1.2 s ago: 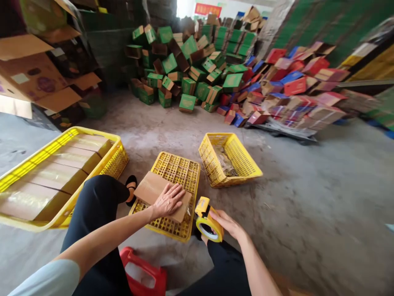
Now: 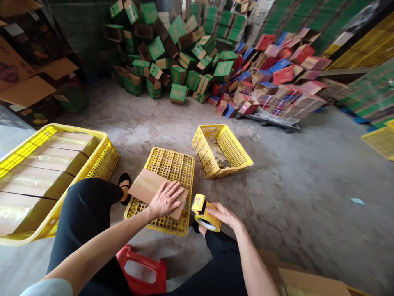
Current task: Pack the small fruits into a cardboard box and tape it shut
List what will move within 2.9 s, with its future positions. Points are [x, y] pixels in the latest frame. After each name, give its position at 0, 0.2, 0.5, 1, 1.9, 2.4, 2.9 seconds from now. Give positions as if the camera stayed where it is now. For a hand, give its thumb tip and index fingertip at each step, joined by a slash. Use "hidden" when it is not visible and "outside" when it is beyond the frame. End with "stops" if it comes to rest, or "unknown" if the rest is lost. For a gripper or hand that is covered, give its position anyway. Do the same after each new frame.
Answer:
left hand: [180, 203]/[184, 189] [180, 202]/[184, 188] [180, 203]/[185, 189] [184, 212]/[195, 204] [186, 210]/[186, 207] [149, 173]/[147, 166] [143, 173]/[147, 180]
right hand: [205, 207]/[206, 213] [206, 212]/[208, 215] [206, 213]/[209, 217] [206, 219]/[212, 224] [199, 210]/[205, 215] [198, 208]/[203, 212] [204, 201]/[205, 207]

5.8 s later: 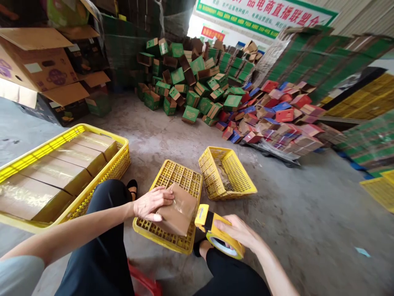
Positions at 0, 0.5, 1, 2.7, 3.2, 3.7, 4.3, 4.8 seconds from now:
brown cardboard box: [175, 210] [175, 211] [173, 208] [172, 207] [182, 226] [173, 235] [176, 238] [178, 241]
yellow tape dispenser: [220, 234] [225, 229] hidden [203, 235] [210, 236] [180, 220] [182, 222] [182, 224]
left hand: [161, 224]/[174, 204] [158, 226]/[175, 206] [157, 223]/[177, 201] [169, 190]/[169, 184] [166, 198]/[173, 204] [162, 205]/[166, 191] [166, 210]/[167, 191] [166, 214]/[166, 192]

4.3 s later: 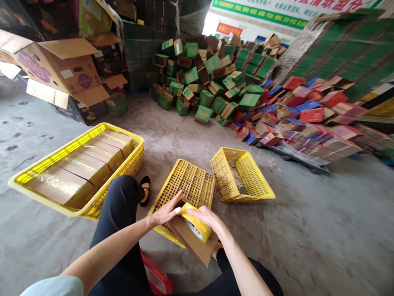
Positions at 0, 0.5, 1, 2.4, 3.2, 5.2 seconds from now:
brown cardboard box: [190, 236] [192, 239] [190, 241] [185, 238] [182, 234] [182, 215]
yellow tape dispenser: [196, 221] [196, 223] [204, 235] hidden [210, 244] [214, 236]
left hand: [181, 209]/[181, 190] [181, 212]/[180, 190] [182, 229]/[188, 205] [180, 237]/[188, 207] [179, 251]/[190, 218] [185, 236]/[196, 216]
right hand: [187, 209]/[191, 219] [187, 210]/[191, 221] [199, 222]/[201, 231] unknown

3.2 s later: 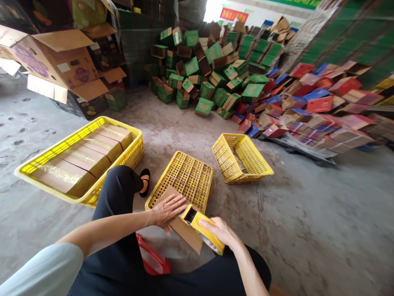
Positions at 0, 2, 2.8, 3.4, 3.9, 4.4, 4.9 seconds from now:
brown cardboard box: [178, 220] [178, 203] [181, 204] stops
yellow tape dispenser: [204, 229] [208, 221] [215, 227] stops
left hand: [175, 235]/[186, 205] [181, 222]/[192, 204] [189, 232]/[199, 209] [189, 232]/[198, 209] [178, 198]/[178, 198] [184, 200]/[184, 198] [184, 224]/[194, 204]
right hand: [200, 220]/[204, 231] [204, 213]/[209, 224] [211, 219]/[213, 226] stops

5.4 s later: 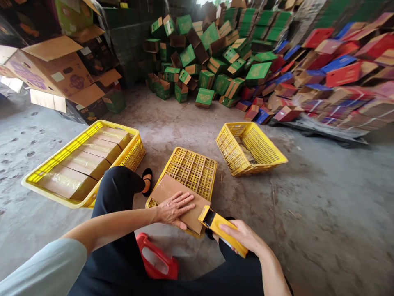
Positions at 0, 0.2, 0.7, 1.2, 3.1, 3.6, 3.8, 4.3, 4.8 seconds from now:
brown cardboard box: [181, 203] [180, 203] [180, 204] [181, 203] hidden [167, 208] [158, 208] [166, 214] [168, 217]
yellow tape dispenser: [224, 231] [223, 232] [229, 238] [230, 238] [218, 243] [185, 196] [184, 197] [190, 218] [199, 231]
left hand: [185, 231]/[196, 206] [191, 236]/[202, 213] [190, 237]/[202, 213] [195, 242]/[207, 218] unknown
right hand: [219, 224]/[222, 233] [218, 225]/[222, 233] [226, 231]/[228, 239] [226, 232]/[228, 239] [215, 234]/[221, 244] [180, 186]/[188, 200] [177, 185]/[186, 200] [184, 204]/[191, 219] [194, 220]/[201, 233]

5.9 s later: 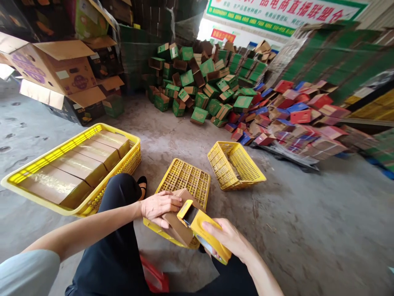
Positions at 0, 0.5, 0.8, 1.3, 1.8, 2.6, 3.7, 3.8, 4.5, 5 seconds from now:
brown cardboard box: [179, 215] [176, 211] [177, 212] [176, 207] [176, 209] [175, 207] [174, 209] [175, 209] [174, 209] [170, 210]
yellow tape dispenser: [205, 232] [209, 233] [211, 233] [211, 228] [216, 234] [209, 233] [217, 240] [217, 240] [217, 242] [206, 239]
left hand: [169, 228]/[182, 213] [160, 225]/[175, 207] [162, 239]/[183, 215] [162, 229]/[179, 209] [165, 239]/[183, 212] [173, 236]/[191, 214] [177, 245]/[194, 225] [178, 245]/[194, 226] [175, 245]/[193, 224] [169, 188]/[165, 183]

